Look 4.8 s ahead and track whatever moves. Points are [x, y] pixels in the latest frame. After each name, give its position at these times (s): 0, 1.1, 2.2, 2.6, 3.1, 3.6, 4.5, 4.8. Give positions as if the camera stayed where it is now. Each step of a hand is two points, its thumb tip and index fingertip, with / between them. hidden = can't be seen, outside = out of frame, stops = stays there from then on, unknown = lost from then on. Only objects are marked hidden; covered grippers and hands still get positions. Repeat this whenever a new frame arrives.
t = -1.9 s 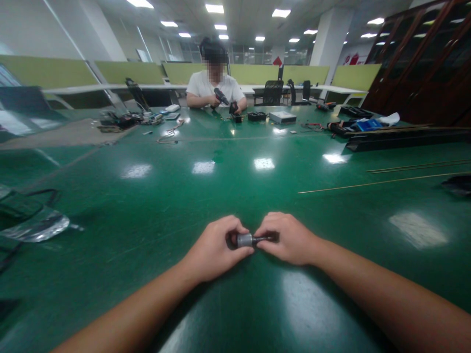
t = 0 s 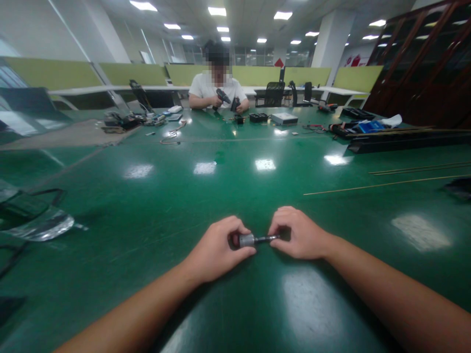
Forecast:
small dark coil spring: [274, 237] [260, 240] [261, 239] [262, 240] [263, 240] [266, 239] [272, 238] [274, 238]
right hand: [274, 243]/[273, 241] [259, 245]/[259, 241] [259, 247]/[257, 242] [260, 247]/[258, 243] [261, 246]/[261, 242] [265, 246]/[265, 242] [271, 245]/[271, 241] [272, 244]/[273, 241]

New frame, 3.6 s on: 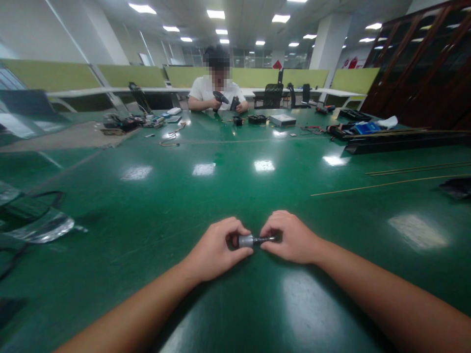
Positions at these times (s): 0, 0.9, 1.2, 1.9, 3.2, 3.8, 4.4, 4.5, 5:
small dark coil spring: [265, 239] [271, 239] [273, 238] [278, 235] [264, 238] stops
right hand: [264, 246]/[264, 242] [269, 245]/[270, 241] [271, 244]/[271, 241] [276, 241]/[276, 238] [263, 246]/[258, 237] [260, 246]/[257, 242] stops

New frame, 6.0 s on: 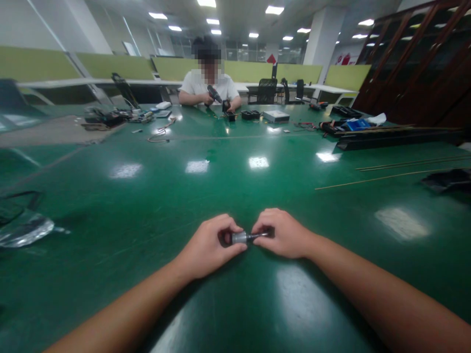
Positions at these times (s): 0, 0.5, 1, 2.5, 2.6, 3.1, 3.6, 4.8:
small dark coil spring: [258, 235] [258, 236] [260, 236] [273, 233] [277, 232] [269, 234] [259, 238] [258, 239]
right hand: [256, 243]/[255, 238] [256, 242]/[255, 240] [259, 242]/[257, 240] [272, 239]/[269, 238] [275, 237]/[273, 236] [265, 240]/[262, 238] [258, 246]/[255, 240] [256, 244]/[255, 242]

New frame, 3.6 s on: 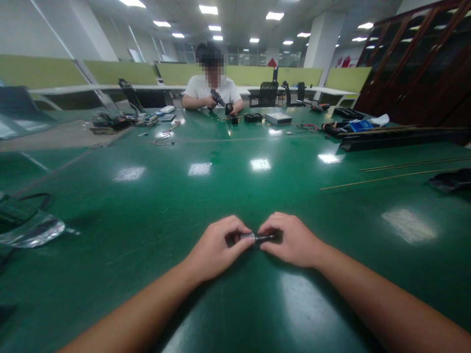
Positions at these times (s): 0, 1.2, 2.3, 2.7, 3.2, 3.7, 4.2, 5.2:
small dark coil spring: [266, 237] [264, 238] [269, 238] [271, 238] [274, 236] [279, 235] [285, 230] [269, 239]
right hand: [264, 246]/[261, 240] [263, 244]/[262, 242] [269, 243]/[268, 240] [271, 242]/[269, 239] [274, 241]/[272, 238] [277, 240]/[276, 238] [285, 236]/[282, 234] [267, 248]/[260, 237]

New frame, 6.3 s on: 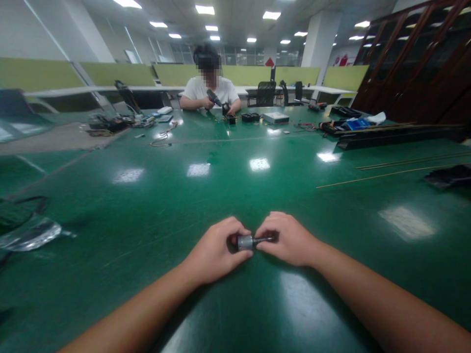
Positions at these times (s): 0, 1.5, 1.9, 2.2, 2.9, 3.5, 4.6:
small dark coil spring: [260, 240] [268, 239] [270, 238] [272, 238] [278, 235] [283, 231] [263, 240]
right hand: [259, 246]/[258, 243] [267, 245]/[266, 242] [271, 244]/[268, 241] [272, 243]/[270, 241] [276, 241]/[273, 239] [283, 236]/[281, 234] [262, 246]/[256, 241]

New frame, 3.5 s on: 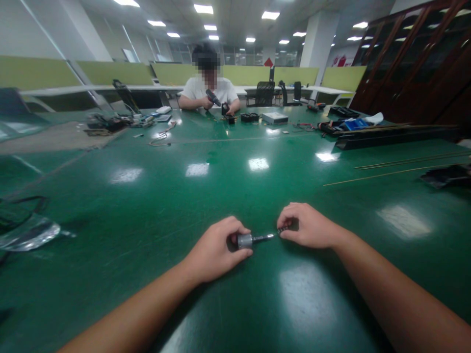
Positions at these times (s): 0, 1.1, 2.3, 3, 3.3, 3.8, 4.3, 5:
small dark coil spring: [283, 229] [264, 238] [262, 240] [265, 239] [267, 239] [272, 237] [274, 237] [276, 237]
right hand: [283, 234]/[281, 233] [263, 245]/[257, 239] [260, 246]/[259, 244] [264, 245]/[262, 242] [268, 244]/[265, 241] [273, 243]/[270, 241] [275, 242]/[272, 240] [277, 241]/[274, 239]

